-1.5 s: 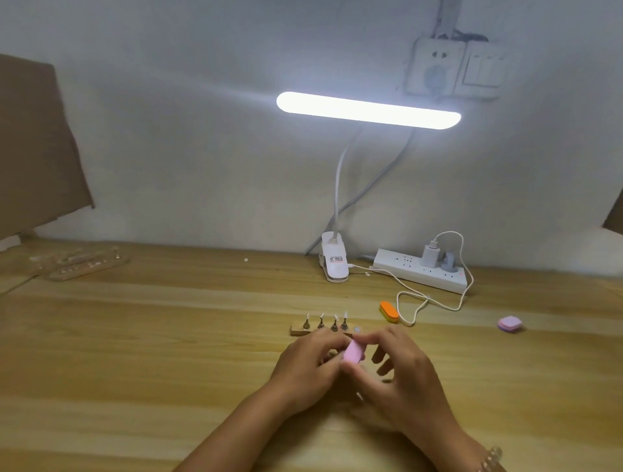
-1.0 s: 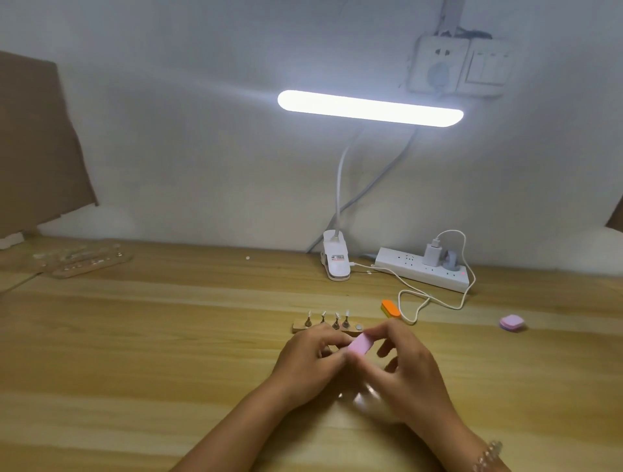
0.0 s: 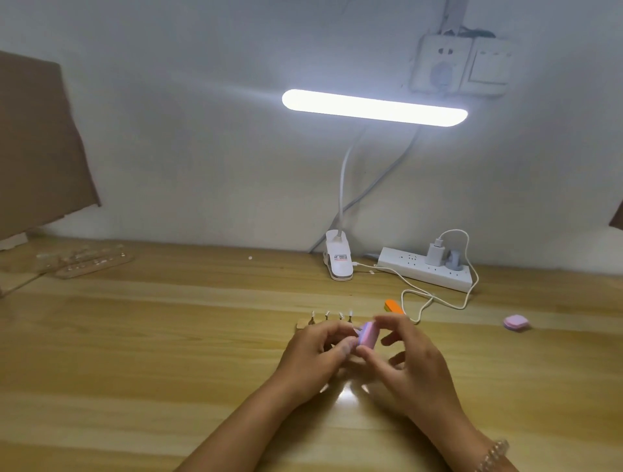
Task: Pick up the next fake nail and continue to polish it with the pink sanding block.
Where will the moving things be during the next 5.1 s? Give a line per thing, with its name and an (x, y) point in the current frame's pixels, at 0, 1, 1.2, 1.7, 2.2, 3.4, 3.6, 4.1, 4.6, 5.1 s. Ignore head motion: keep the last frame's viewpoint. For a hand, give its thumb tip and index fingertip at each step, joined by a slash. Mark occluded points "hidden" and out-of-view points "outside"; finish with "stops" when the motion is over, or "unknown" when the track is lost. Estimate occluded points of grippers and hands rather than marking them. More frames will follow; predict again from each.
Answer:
pink sanding block: (369, 335) (359, 348) (358, 351) (368, 341) (360, 348) (375, 337) stops
fake nail on metal holder: (356, 333) (347, 346) (347, 348) (356, 336) hidden (360, 344) (361, 345) (360, 338) (361, 346) (361, 348)
left hand: (349, 338)/(363, 336) (351, 335)/(367, 342) (352, 337)/(366, 343) (352, 335)/(359, 347) (359, 343)/(363, 357) (357, 347)/(370, 350) (363, 347)/(371, 351) (354, 345)/(360, 348) (367, 352)/(362, 357) (363, 358)/(357, 357)
right hand: (358, 355)/(372, 329) (350, 368)/(363, 343) (349, 368)/(362, 343) (356, 356)/(373, 333) (351, 360)/(365, 339) (361, 350)/(380, 341) (362, 346)/(379, 342) (362, 348)/(378, 341) (362, 346)/(377, 343) (360, 350)/(373, 345)

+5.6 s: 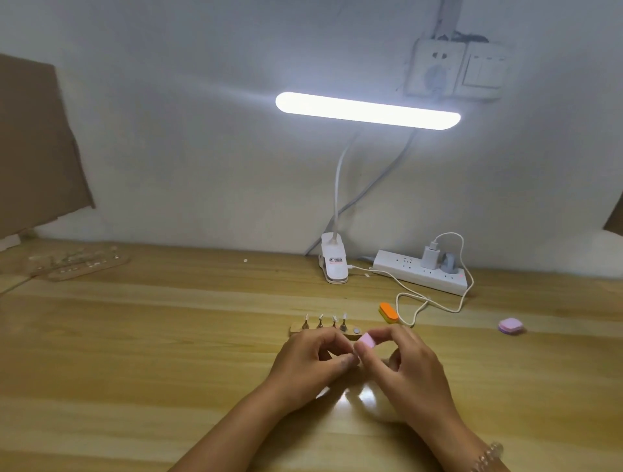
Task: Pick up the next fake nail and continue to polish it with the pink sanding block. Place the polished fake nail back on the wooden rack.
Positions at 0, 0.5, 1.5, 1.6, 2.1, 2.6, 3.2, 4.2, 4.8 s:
pink sanding block: (366, 342) (364, 343) (368, 338) (354, 348) (362, 346) (362, 347) (356, 351) (372, 371) (372, 371)
wooden nail rack: (326, 331) (326, 331) (326, 331) (326, 331) (326, 331) (326, 331) (326, 331) (329, 341) (342, 351)
fake nail on metal holder: (354, 350) (351, 346) (354, 347) (353, 348) (349, 351) (351, 343) hidden (376, 337) (375, 338)
left hand: (356, 358)/(357, 359) (351, 350)/(358, 351) (359, 350)/(366, 358) (358, 357)/(366, 359) (355, 359)/(355, 362) (350, 350)/(353, 354) (347, 348)/(356, 345) (324, 338)/(316, 310) (333, 347)/(338, 333)
right hand: (353, 351)/(364, 343) (352, 354)/(361, 344) (355, 349)/(368, 342) (344, 361)/(357, 348) (349, 355)/(367, 349) (348, 359)/(367, 351) (345, 360)/(363, 352) (371, 351)/(377, 340) (367, 353)/(374, 334)

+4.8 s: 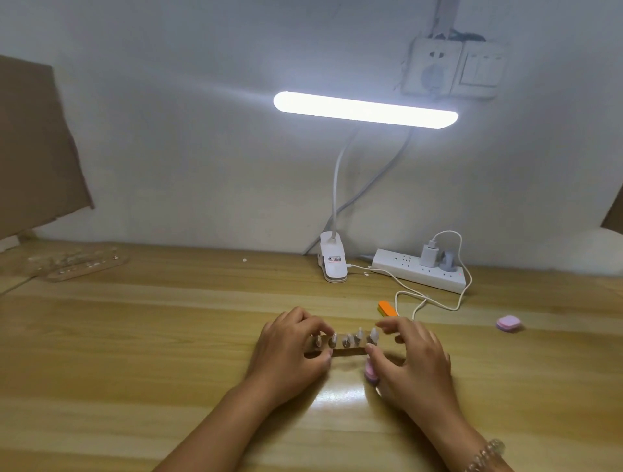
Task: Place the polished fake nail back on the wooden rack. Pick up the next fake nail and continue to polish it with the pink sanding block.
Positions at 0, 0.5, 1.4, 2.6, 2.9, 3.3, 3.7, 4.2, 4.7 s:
pink sanding block: (371, 369) (371, 369) (371, 369) (367, 343) (360, 345) (361, 342) (354, 349) (352, 351) (353, 354)
wooden nail rack: (341, 349) (346, 350) (326, 337) stops
fake nail on metal holder: (374, 336) (356, 321) stops
fake nail on metal holder: (358, 337) (371, 339) (364, 343) (353, 345) (352, 345) (349, 345) hidden hidden hidden
left hand: (332, 345)/(337, 331) (339, 348)/(345, 332) (364, 354)/(366, 353) (352, 352)/(358, 351) (346, 350)/(356, 350) (346, 346)/(355, 347) (346, 341)/(358, 341) (344, 345)/(356, 345) (347, 342)/(354, 353)
right hand: (366, 351)/(373, 332) (368, 352)/(367, 335) (357, 349)/(371, 352) (353, 353)/(365, 344) (349, 359)/(357, 339) (350, 357)/(357, 334) (344, 368)/(350, 333) (341, 368)/(349, 340) (343, 371)/(355, 348)

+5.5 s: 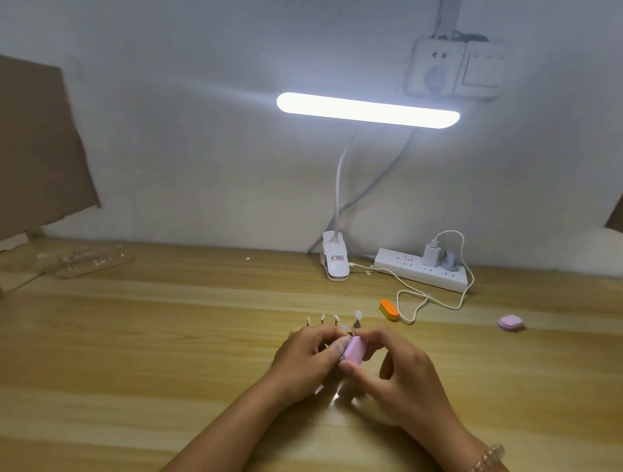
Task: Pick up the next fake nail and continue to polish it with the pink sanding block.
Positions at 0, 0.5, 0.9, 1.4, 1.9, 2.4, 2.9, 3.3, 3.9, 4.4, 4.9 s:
pink sanding block: (354, 349) (362, 341) (360, 341) (356, 344) (354, 350) (360, 346) (366, 338) (351, 348) (361, 341) (353, 345) (358, 344)
left hand: (348, 338)/(356, 351) (348, 345)/(358, 351) (348, 340)/(353, 346) (347, 343)/(354, 347) (351, 351)/(355, 349) (356, 355)/(358, 353) (353, 344)/(360, 346) stops
right hand: (342, 371)/(354, 348) (348, 362)/(359, 337) (349, 360)/(359, 337) (346, 360)/(354, 338) (344, 362)/(354, 348) (348, 356)/(359, 346) (356, 346)/(360, 339) (341, 361)/(346, 337) (348, 355)/(357, 335) (342, 360)/(349, 338) (347, 362)/(355, 339)

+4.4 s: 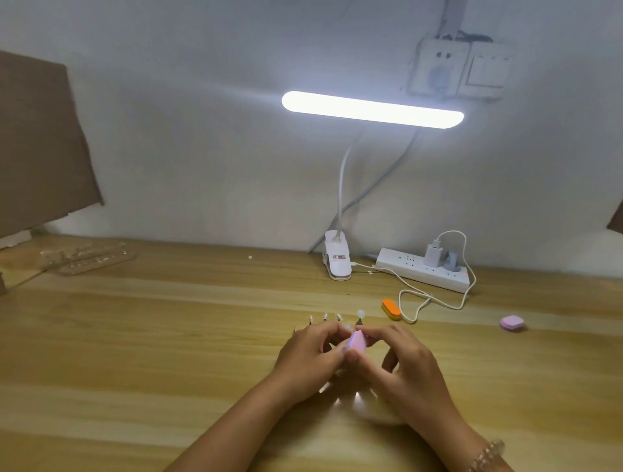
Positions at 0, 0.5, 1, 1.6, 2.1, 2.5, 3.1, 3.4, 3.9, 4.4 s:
pink sanding block: (356, 343) (362, 342) (369, 335) (358, 341) (357, 344) (369, 334) (365, 337) (359, 343) (371, 334) (372, 332)
right hand: (346, 357)/(353, 335) (350, 359)/(358, 336) (357, 347)/(364, 336) (351, 357)/(355, 334) (348, 356)/(355, 337) (357, 346)/(365, 332) (354, 348)/(361, 334) (347, 357)/(354, 336) (358, 344)/(368, 335) (360, 342)/(369, 333)

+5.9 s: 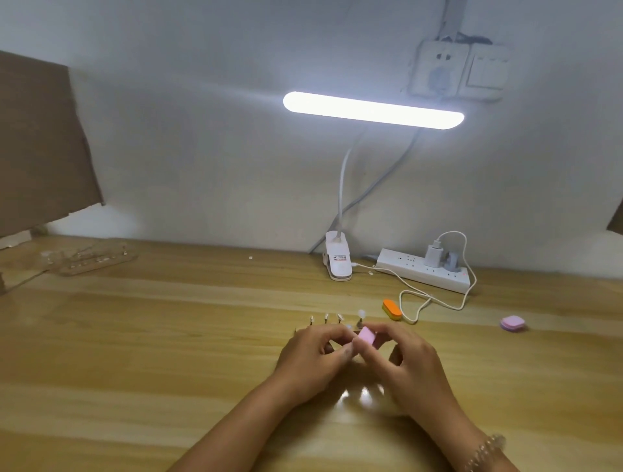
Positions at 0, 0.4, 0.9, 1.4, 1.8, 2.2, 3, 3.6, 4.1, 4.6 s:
pink sanding block: (365, 337) (364, 340) (368, 336) (367, 337) (358, 344) (371, 334) (367, 339) (362, 341) (359, 345) (356, 346)
left hand: (357, 345)/(365, 348) (353, 342)/(366, 344) (354, 343)/(362, 346) (355, 340)/(362, 346) (351, 335)/(362, 344) (353, 336)/(362, 346) (351, 332)/(357, 350) (354, 343)/(361, 347) (357, 346)/(362, 347) (349, 343)/(360, 340)
right hand: (354, 347)/(359, 335) (355, 348)/(361, 339) (358, 347)/(364, 336) (361, 341)/(363, 332) (349, 356)/(357, 335) (358, 347)/(365, 331) (353, 361)/(360, 330) (355, 349)/(360, 339) (351, 355)/(357, 340) (349, 357)/(353, 337)

